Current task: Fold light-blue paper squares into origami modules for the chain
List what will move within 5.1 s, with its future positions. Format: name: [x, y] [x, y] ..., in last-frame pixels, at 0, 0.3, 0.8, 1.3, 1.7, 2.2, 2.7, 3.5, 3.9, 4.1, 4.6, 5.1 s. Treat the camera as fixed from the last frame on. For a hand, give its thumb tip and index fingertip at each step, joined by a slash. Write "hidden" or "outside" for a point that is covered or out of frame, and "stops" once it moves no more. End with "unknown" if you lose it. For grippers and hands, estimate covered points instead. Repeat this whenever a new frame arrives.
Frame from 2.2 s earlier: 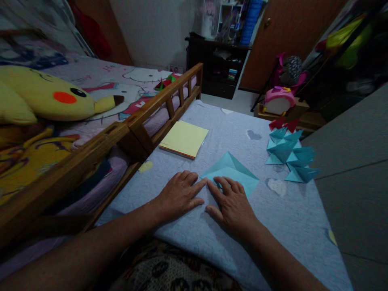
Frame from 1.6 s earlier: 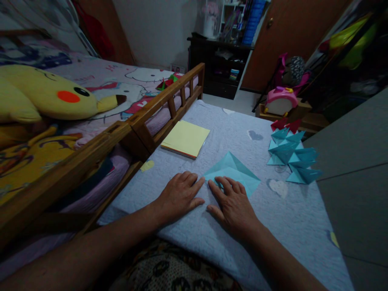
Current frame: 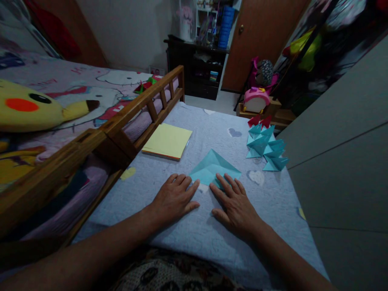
left hand: [197, 202]/[199, 182] [201, 203]/[201, 186] [203, 206]/[209, 187] [204, 205]/[210, 187] [203, 205]/[209, 185] [202, 207]/[208, 186] [200, 209]/[204, 185] [194, 206]/[195, 184] [191, 203]/[191, 183] [191, 202]/[190, 183] [189, 201]/[188, 183] [186, 196]/[183, 181]
right hand: [212, 209]/[210, 186] [225, 186]/[228, 170] [227, 180]/[228, 171] [226, 180]/[227, 173] [226, 181]/[228, 175] [226, 181]/[226, 178] [221, 188]/[216, 186] [229, 200]/[218, 187] [244, 205]/[230, 191] [247, 206]/[233, 192] [237, 193]/[233, 194] [223, 185]/[227, 182]

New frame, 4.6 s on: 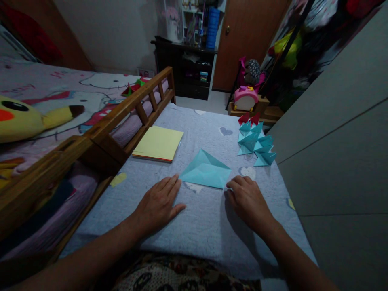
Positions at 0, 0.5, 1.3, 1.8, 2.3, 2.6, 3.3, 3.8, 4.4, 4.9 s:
light-blue paper square: [206, 171] [204, 170] [207, 168] [208, 166] [207, 164] [206, 164] [206, 163] [205, 166] [207, 170] [213, 161]
left hand: [183, 202]/[181, 184] [179, 197]/[176, 182] [192, 180]/[196, 181] [185, 171]/[191, 171] [183, 171]/[188, 170] [184, 171]/[189, 171] [184, 171]/[189, 169] [188, 173]/[192, 171] [188, 172]/[191, 172] [190, 170]/[185, 151]
right hand: [230, 189]/[227, 190] [216, 183]/[220, 180] [222, 186]/[218, 181] [234, 181]/[234, 162] unknown

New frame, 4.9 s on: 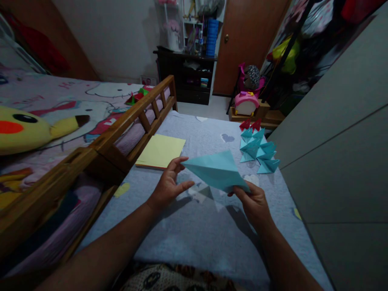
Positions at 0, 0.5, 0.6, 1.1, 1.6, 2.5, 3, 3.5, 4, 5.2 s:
light-blue paper square: [216, 171] [209, 187] [209, 189] [208, 188] [206, 189] [208, 190] [208, 187] [208, 186] [211, 182] [212, 181]
left hand: [193, 180]/[188, 161] [195, 178]/[193, 167] [194, 179]/[195, 170] [193, 181]/[199, 178] [189, 195]/[205, 186] [195, 211]/[203, 185] [198, 210]/[205, 186] [195, 187]/[203, 186] [194, 188]/[200, 188] [196, 188]/[202, 169]
right hand: [233, 187]/[230, 192] [227, 187]/[230, 171] [228, 188]/[227, 176] [231, 189]/[224, 184] [211, 197]/[210, 178] [215, 212]/[214, 184] [214, 202]/[212, 186] [212, 211]/[213, 181] [227, 194]/[220, 193] [227, 189]/[227, 195]

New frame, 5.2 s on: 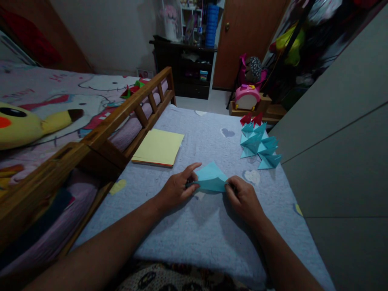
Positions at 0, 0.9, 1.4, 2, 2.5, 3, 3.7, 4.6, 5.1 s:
left hand: [195, 185]/[201, 165] [192, 190]/[198, 192] [199, 185]/[199, 188] [200, 181]/[204, 176] [201, 182]/[204, 176] [202, 185]/[207, 176] [206, 192]/[209, 179] [207, 196]/[211, 183] [206, 196]/[210, 182]
right hand: [227, 186]/[227, 191] [238, 197]/[233, 198] [227, 189]/[226, 190] [225, 180]/[222, 176] [223, 181]/[219, 179] stops

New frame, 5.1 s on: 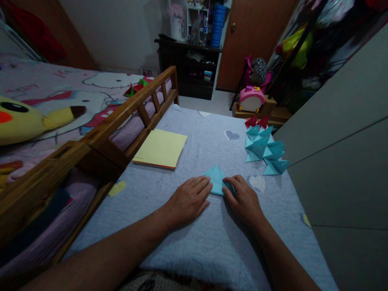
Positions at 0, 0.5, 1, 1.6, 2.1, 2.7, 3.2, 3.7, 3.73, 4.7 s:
right hand: [225, 187]/[222, 182] [225, 187]/[222, 181] [225, 188]/[222, 185] [212, 197]/[211, 181] [212, 196]/[212, 180] [213, 195]/[212, 182] [213, 195]/[212, 181] [213, 190]/[211, 177] [213, 189]/[211, 177] [216, 185]/[211, 172]

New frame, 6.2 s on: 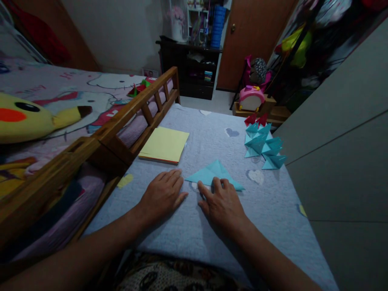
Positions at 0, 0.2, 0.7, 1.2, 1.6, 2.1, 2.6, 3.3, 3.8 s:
light-blue paper square: [214, 174] [217, 173] [215, 175] [216, 176] [217, 175] [221, 168] [222, 172] [212, 171] [213, 174]
left hand: [186, 193]/[185, 181] [193, 194]/[198, 184] [192, 195]/[196, 185] [188, 195]/[192, 185] [194, 187]/[195, 169] [202, 182]/[202, 173] [208, 167]/[204, 150] [203, 173]/[200, 152] [200, 169]/[200, 157]
right hand: [199, 201]/[198, 183] [199, 202]/[199, 183] [224, 208]/[224, 189] [245, 212]/[243, 195] [241, 191]/[240, 176] [241, 173]/[243, 177] [245, 173]/[246, 159] [218, 186]/[213, 174] [229, 179]/[228, 168]

